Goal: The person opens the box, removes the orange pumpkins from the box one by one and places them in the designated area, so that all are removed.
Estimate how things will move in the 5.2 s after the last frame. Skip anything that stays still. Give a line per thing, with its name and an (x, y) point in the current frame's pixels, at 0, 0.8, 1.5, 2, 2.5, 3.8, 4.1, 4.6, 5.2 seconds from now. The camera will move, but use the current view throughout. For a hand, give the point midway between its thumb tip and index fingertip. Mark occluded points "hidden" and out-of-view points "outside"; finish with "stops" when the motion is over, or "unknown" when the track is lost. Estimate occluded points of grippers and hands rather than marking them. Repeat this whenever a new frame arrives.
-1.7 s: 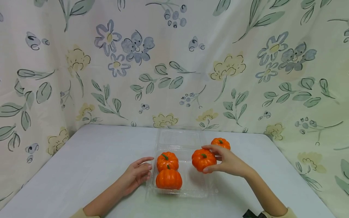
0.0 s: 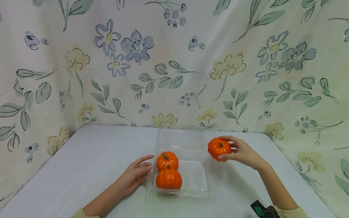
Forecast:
small orange pumpkin: (219, 149) (226, 148) (231, 146) (236, 146) (241, 146) (245, 150) stops
right hand: (219, 148) (225, 145) (232, 143) (237, 143) (241, 143) (246, 148) stops

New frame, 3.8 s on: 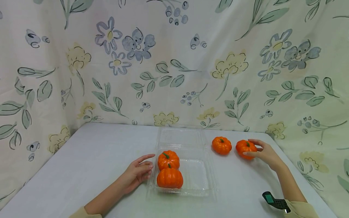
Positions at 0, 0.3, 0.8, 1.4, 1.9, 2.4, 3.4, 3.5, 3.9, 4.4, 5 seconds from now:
right hand: (248, 147) (247, 147) (247, 147) (247, 147) (248, 146) (251, 141) (236, 133) (234, 133) (226, 135) (215, 139) (203, 146)

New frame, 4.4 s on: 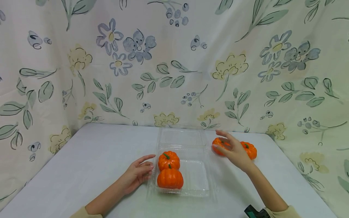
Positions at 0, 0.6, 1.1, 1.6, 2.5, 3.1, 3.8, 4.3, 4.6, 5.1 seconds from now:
right hand: (215, 139) (203, 146) (197, 150) (191, 155) (179, 158) (172, 158) (169, 159) (170, 158) (171, 157) (172, 155)

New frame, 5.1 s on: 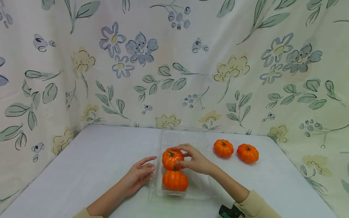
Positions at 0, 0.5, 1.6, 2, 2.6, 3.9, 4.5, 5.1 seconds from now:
small orange pumpkin: (173, 159) (175, 155) (180, 151) (185, 150) (192, 150) (211, 151) (220, 153) (225, 155)
right hand: (173, 157) (176, 153) (181, 148) (186, 147) (194, 147) (214, 149) (222, 150) (229, 153)

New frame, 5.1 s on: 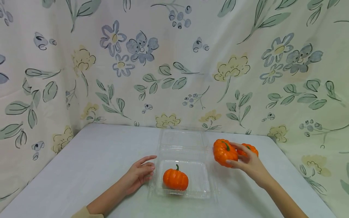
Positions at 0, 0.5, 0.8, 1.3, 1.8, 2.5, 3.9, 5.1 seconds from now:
small orange pumpkin: (225, 154) (228, 157) (229, 159) (229, 161) (228, 163) (228, 167) (229, 168) (229, 170)
right hand: (229, 152) (231, 154) (232, 156) (232, 159) (232, 161) (231, 164) (233, 165) (235, 157)

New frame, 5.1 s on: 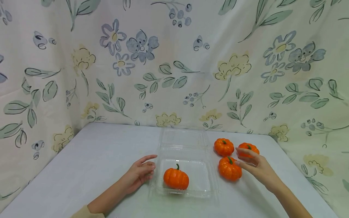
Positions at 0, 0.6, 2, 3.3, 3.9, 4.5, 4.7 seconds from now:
right hand: (236, 156) (227, 155) (205, 155) (180, 169) (176, 172) stops

